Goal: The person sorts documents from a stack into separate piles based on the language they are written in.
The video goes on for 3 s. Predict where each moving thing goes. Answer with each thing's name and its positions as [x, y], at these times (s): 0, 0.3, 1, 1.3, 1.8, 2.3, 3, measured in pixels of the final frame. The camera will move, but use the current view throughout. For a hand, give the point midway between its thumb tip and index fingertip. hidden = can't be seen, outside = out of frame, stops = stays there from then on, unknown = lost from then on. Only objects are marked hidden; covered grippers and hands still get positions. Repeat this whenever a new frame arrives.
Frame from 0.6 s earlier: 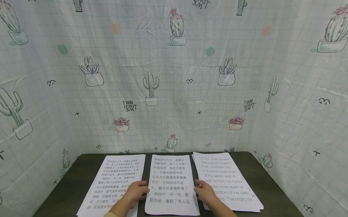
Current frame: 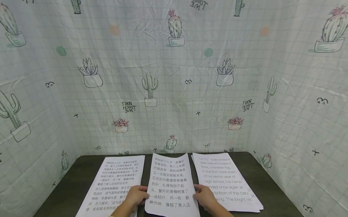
white sheet with large Chinese text: [171, 183] [171, 180] [167, 170] [160, 169] [145, 169] [135, 168] [120, 172]
left hand: [155, 192] [154, 187] [149, 179] [141, 178] [127, 179] [116, 179] [100, 182]
right hand: [200, 190] [199, 186] [199, 177] [191, 176] [176, 175] [166, 175] [151, 178]

